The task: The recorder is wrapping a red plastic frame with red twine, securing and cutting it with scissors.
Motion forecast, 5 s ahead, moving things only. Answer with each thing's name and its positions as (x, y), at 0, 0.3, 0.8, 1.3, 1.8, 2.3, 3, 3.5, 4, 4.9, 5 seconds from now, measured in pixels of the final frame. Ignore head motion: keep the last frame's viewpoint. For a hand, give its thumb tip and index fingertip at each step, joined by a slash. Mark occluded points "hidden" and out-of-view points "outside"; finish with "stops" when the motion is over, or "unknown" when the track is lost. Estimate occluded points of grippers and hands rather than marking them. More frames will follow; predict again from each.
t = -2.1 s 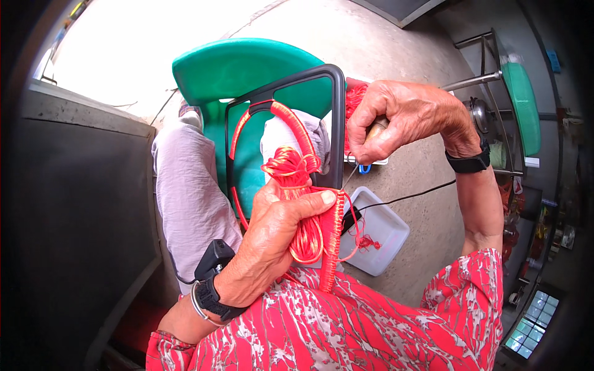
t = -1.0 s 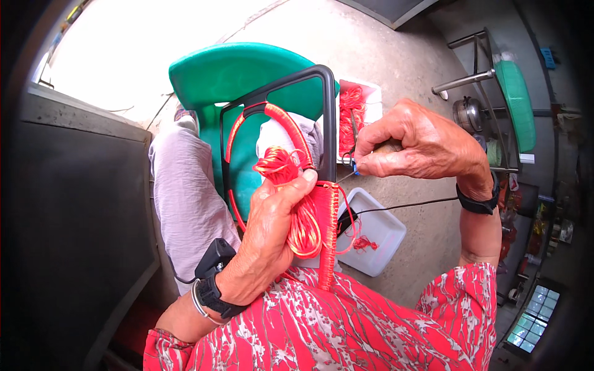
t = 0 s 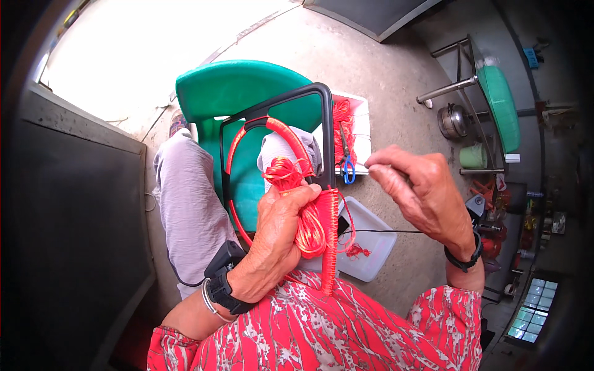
black plastic frame partly wrapped in red twine: (323, 195) (324, 194) (326, 191) (329, 193) (330, 197) (320, 198) (307, 185) (307, 185) (307, 185) (315, 177) (316, 178)
bundle of red twine: (297, 197) (295, 197) (296, 193) (300, 196) (300, 199) (294, 201) (255, 214) (255, 232) (241, 227) (487, 218) (493, 220)
wooden-handled awl: (394, 174) (366, 176) (365, 176) (378, 188) (378, 193) (355, 207) (315, 224) hidden hidden (347, 222) (347, 222)
left hand: (312, 185)/(311, 184) (309, 182)/(310, 179) (311, 177)/(315, 178) (316, 183)/(318, 182) (314, 185)/(315, 182) (309, 183)/(313, 182) (267, 195)/(263, 188) (254, 211)/(264, 203) (251, 212)/(255, 185) (304, 157)/(320, 162) (309, 157)/(328, 163)
right hand: (376, 172)/(378, 167) (340, 184)/(350, 172) (350, 176)/(341, 180) (362, 192)/(368, 205) (368, 195)/(373, 210) (340, 208)/(342, 219) (323, 214)/(319, 215) (356, 224)/(350, 222) (398, 200)/(391, 192) (524, 209)/(506, 201) (532, 209)/(515, 206)

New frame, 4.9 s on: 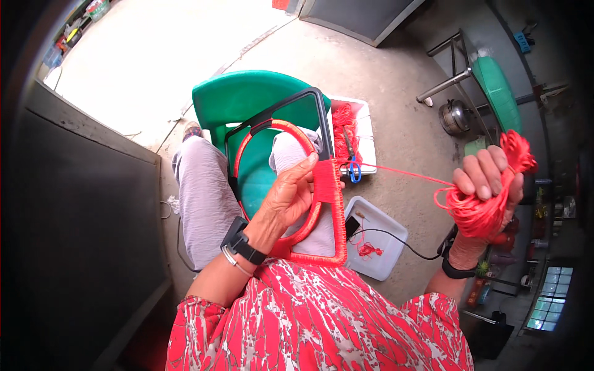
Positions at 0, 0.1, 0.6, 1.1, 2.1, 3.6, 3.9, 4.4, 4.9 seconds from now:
black plastic frame partly wrapped in red twine: (323, 174) (323, 175) (331, 187) (326, 184) (325, 203) (326, 204) (322, 192) (321, 194) (325, 187)
bundle of red twine: (490, 190) (496, 191) (539, 199) (510, 168) (388, 183) (293, 183) (294, 158) (294, 165) (312, 167)
left hand: (311, 155)/(327, 160) (316, 155)/(334, 160) (338, 164)/(346, 168) (319, 163)/(338, 169) (321, 186)/(325, 189) (294, 178)/(295, 166) (290, 181)/(301, 178) (314, 192)/(327, 191) (297, 166)/(295, 166)
right hand: (525, 175)/(506, 170) (533, 174)/(516, 173) (567, 185)/(559, 186) (534, 148)/(519, 139) (374, 192)/(371, 194) (305, 168)/(297, 159) (346, 165)/(343, 164) (327, 182)/(322, 176) (344, 181)/(348, 164)

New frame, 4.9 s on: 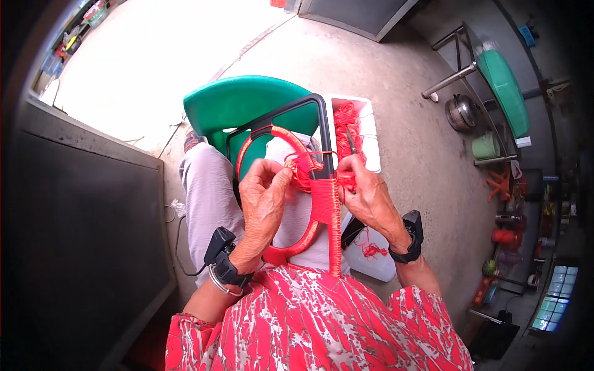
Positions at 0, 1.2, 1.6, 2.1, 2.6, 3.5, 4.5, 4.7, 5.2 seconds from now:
bundle of red twine: (308, 173) (443, 193) (465, 207) (467, 184) (432, 185) (469, 187) (459, 190) (461, 190) (435, 213)
left hand: (291, 173)/(290, 173) (304, 183)/(303, 181) (311, 179)/(309, 172) (317, 177)/(316, 170) (312, 178)/(311, 172) (310, 180)/(307, 175) (307, 174)/(326, 175) (306, 174)/(320, 172) (333, 184)/(339, 181)
right hand: (341, 186)/(344, 168) (468, 166)/(456, 156) (486, 189)/(480, 189) (465, 166)/(464, 163) (425, 186)/(430, 173) (497, 152)/(486, 163) (505, 171)/(487, 174) (506, 170)/(487, 171) (438, 253)/(441, 240)

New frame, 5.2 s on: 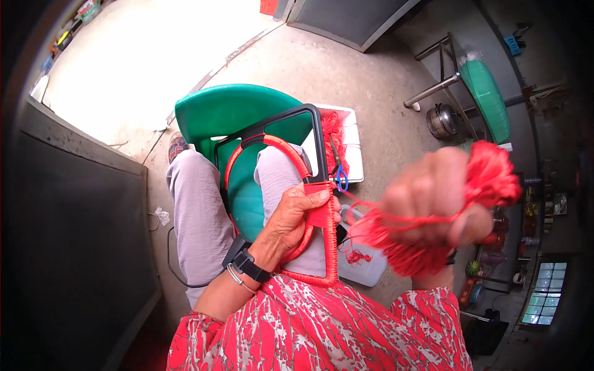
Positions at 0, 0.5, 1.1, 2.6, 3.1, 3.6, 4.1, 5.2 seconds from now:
black plastic frame partly wrapped in red twine: (318, 202) (318, 200) (314, 207) (305, 193) (299, 204) (293, 192) (303, 196) (313, 195)
bundle of red twine: (436, 213) (371, 326) (442, 270) (296, 169) (277, 177) (269, 176) (273, 175) (410, 165)
left hand: (326, 191)/(330, 189) (312, 183)/(329, 185) (315, 187)/(324, 188) (291, 179)/(290, 183) (280, 191)/(281, 191) (273, 187)/(274, 185) (272, 184)/(267, 185) (296, 169)/(298, 174)
right hand: (442, 248)/(442, 237) (334, 351)/(340, 338) (446, 307)/(448, 288) (308, 185)/(309, 164) (288, 205)/(284, 175) (281, 194)/(275, 175) (308, 154)/(300, 116) (441, 139)/(419, 131)

